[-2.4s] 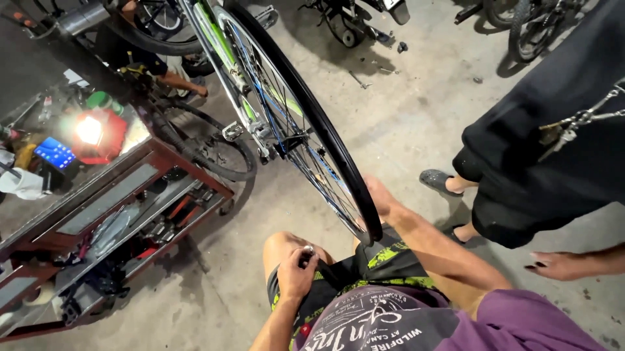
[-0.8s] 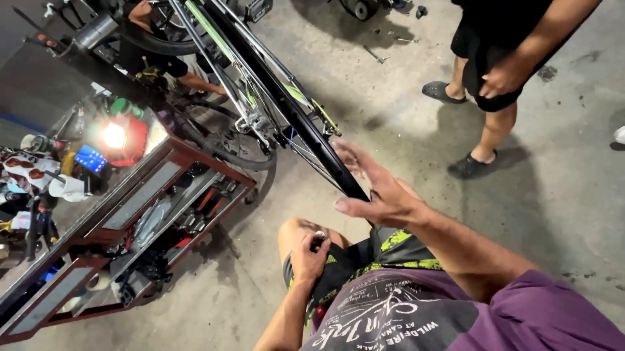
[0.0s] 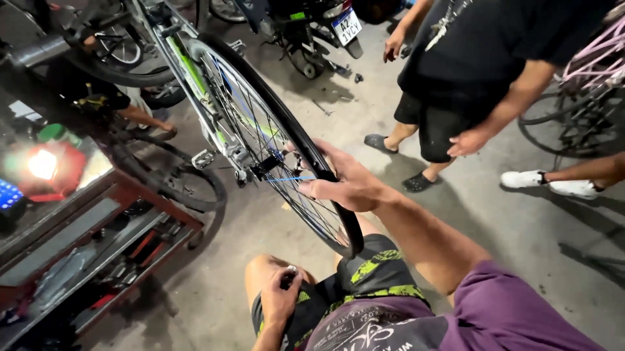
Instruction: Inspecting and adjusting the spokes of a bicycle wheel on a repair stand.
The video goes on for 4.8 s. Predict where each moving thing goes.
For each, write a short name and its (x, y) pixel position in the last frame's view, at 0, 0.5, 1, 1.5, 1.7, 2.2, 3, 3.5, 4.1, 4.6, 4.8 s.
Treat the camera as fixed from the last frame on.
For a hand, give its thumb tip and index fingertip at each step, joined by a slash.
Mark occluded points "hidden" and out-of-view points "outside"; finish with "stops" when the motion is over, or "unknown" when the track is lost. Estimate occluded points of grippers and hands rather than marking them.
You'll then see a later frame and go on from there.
black bicycle wheel with blue spokes: (275, 148) (264, 133) (248, 138) (238, 141) (238, 140) (228, 142) (253, 138) (245, 136) (255, 130) (261, 120) (256, 115)
round silver spoke wrench: (290, 272) (264, 178) (261, 137) (265, 134) (263, 138) (265, 131) (266, 130) (275, 130) (283, 143) (281, 149) (278, 150)
left hand: (300, 275)/(296, 272) (275, 187)/(266, 188) (271, 141)/(263, 137) (271, 145)/(265, 136) (274, 143)/(264, 138) (268, 140)/(266, 137) (279, 136)/(263, 125) (283, 132)/(272, 128) (294, 149)/(281, 133) (280, 150)/(281, 141) (283, 146)/(294, 140)
right hand: (306, 185)/(290, 151) (300, 183)/(292, 136) (296, 170)/(287, 132) (286, 159)/(276, 124) (287, 165)/(279, 129) (273, 162)/(269, 133) (305, 161)/(305, 129) (287, 168)/(283, 125) (295, 174)/(298, 135) (302, 189)/(299, 141) (301, 190)/(303, 151)

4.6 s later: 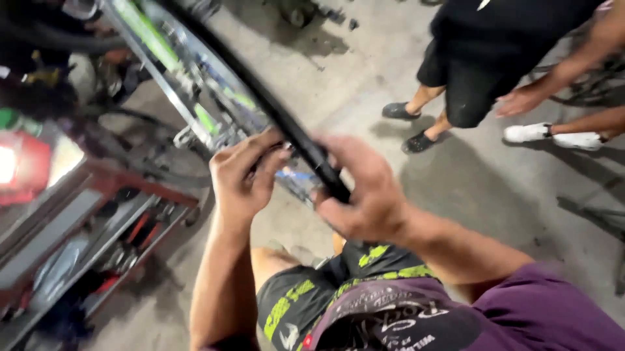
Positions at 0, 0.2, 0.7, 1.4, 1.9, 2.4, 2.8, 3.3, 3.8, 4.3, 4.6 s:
black bicycle wheel with blue spokes: (259, 112) (252, 106) (257, 127) (258, 133) (255, 134) (251, 116) (273, 133) (241, 123) (250, 134) (245, 133) (249, 127)
round silver spoke wrench: (287, 148) (284, 150) (275, 153) (263, 111) (285, 139) (284, 148) (280, 144) (272, 139) (263, 132) (287, 113) (280, 127)
left hand: (286, 150)/(287, 137) (289, 145)/(302, 135) (286, 167)/(276, 161) (284, 125)/(259, 104) (293, 145)/(282, 127) (283, 157)/(282, 136) (282, 142)/(278, 134) (327, 192)/(308, 163) (278, 137)/(254, 123) (302, 124)/(276, 107) (286, 141)/(285, 119)
right hand: (315, 194)/(310, 138) (315, 196)/(315, 150) (321, 200)/(312, 148) (335, 205)/(330, 150) (314, 206)/(313, 124) (315, 202)/(314, 135) (321, 209)/(319, 138) (302, 180)/(280, 127) (320, 180)/(307, 133) (311, 180)/(297, 109) (321, 189)/(309, 96)

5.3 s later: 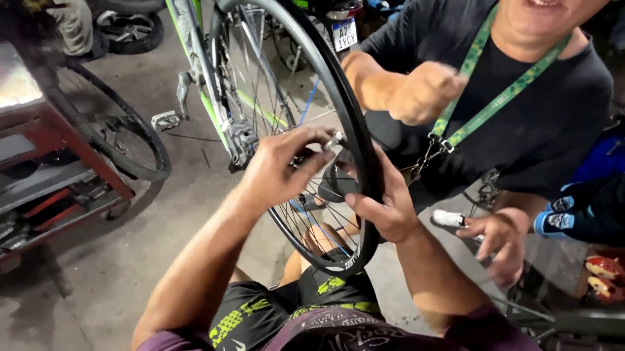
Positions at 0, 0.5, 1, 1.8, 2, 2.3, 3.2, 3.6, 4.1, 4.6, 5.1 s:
black bicycle wheel with blue spokes: (297, 132) (296, 136) (300, 133) (301, 132) (297, 134) (291, 139) (292, 138) (297, 133) (293, 138) (284, 146) (291, 139)
round silver spoke wrench: (334, 141) (324, 105) (324, 107) (338, 135) (334, 144) (313, 158) (313, 123) (320, 111) (323, 137) (318, 117) (332, 121)
left hand: (332, 153)/(328, 145) (341, 119)/(320, 95) (340, 121)/(322, 105) (333, 135)/(337, 118) (326, 147)/(331, 141) (327, 171)/(317, 163) (336, 125)/(327, 104) (320, 113)/(327, 102) (326, 147)/(328, 136) (334, 133)/(313, 100) (337, 133)/(330, 111)
right hand: (344, 196)/(353, 132) (347, 219)/(348, 155) (345, 222)/(346, 161) (343, 190)/(346, 150) (344, 197)/(348, 150) (342, 153)/(339, 99) (344, 169)/(337, 126) (337, 176)/(347, 102) (346, 194)/(353, 125) (328, 155)/(325, 123) (343, 161)/(340, 119)

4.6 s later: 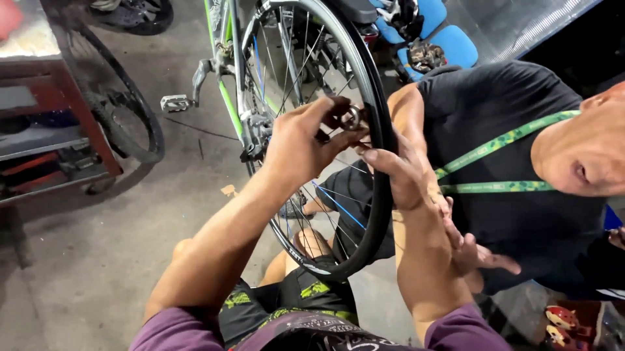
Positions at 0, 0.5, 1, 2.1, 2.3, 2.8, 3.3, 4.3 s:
black bicycle wheel with blue spokes: (316, 137) (318, 134) (323, 137) (321, 138) (323, 135) (332, 134) (327, 133) (316, 144)
round silver spoke wrench: (351, 117) (358, 124) (356, 135) (352, 105) (351, 112) (361, 148) (356, 145) (359, 126)
left hand: (362, 134)/(350, 100) (360, 137)/(358, 115) (356, 131)/(362, 123) (363, 120)/(347, 101) (361, 123)/(354, 99) (361, 158)/(369, 138) (352, 152)/(357, 142) (367, 141)/(359, 120)
right hand: (358, 151)/(358, 122) (364, 162)/(366, 124) (359, 170)/(367, 141) (368, 216)/(366, 161) (364, 221)/(368, 164) (359, 190)/(368, 137) (360, 193)/(376, 141) (364, 177)/(365, 157)

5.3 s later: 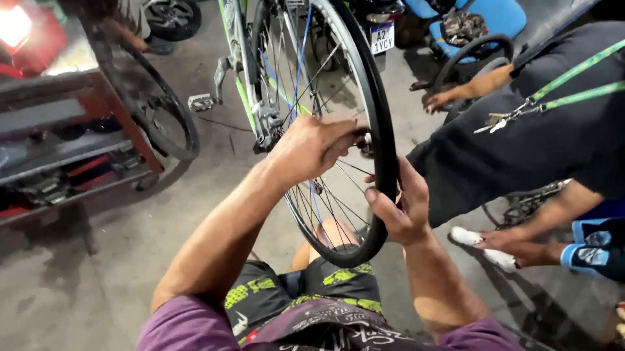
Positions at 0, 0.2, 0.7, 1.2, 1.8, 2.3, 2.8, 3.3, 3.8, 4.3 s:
round silver spoke wrench: (364, 140) (359, 146) (346, 97) (360, 116) (359, 149) (355, 138) (345, 99) (350, 96) (358, 130) (356, 142)
left hand: (360, 140)/(367, 138) (361, 159)/(357, 147) (361, 113)/(345, 90) (363, 128)/(365, 114) (361, 140)/(364, 141) (357, 156)/(354, 142) (361, 119)/(339, 87) (359, 113)/(353, 100) (356, 134)/(358, 118) (356, 153)/(356, 141)
right hand: (369, 190)/(375, 160) (367, 196)/(374, 143) (367, 213)/(371, 151) (371, 200)/(395, 132) (361, 195)/(374, 152) (364, 197)/(372, 149) (366, 210)/(372, 147) (365, 198)/(381, 132) (357, 173)/(369, 148) (358, 183)/(370, 139)

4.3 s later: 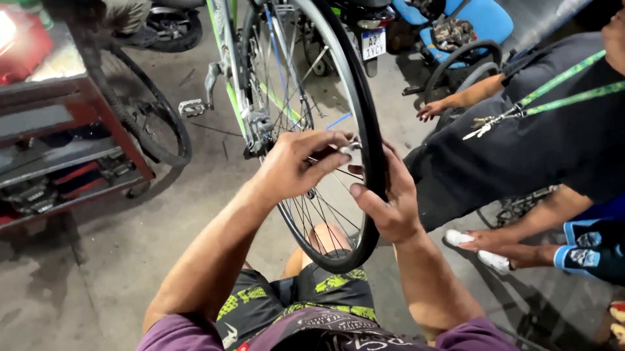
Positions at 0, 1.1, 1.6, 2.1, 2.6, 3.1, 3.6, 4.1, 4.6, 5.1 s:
black bicycle wheel with blue spokes: (312, 127) (314, 131) (308, 134) (304, 139) (312, 138) (309, 129) (308, 127) (308, 134) (317, 126) (331, 118)
round silver spoke wrench: (350, 146) (341, 95) (341, 91) (341, 91) (353, 107) (348, 127) (336, 144) (339, 100) (353, 139) (353, 152)
left hand: (350, 158)/(350, 146) (359, 113)/(340, 85) (360, 105)/(343, 83) (361, 107)/(341, 74) (356, 121)/(352, 115) (349, 129)/(352, 120) (346, 159)/(337, 149) (354, 115)/(339, 91) (352, 144)/(357, 131) (352, 152)/(370, 144)
right hand: (352, 188)/(364, 144) (359, 200)/(361, 150) (358, 198)/(362, 150) (356, 199)/(355, 149) (358, 166)/(372, 106) (349, 172)/(359, 148) (349, 187)/(354, 143) (352, 206)/(354, 156) (351, 195)/(365, 145) (348, 192)/(370, 144)

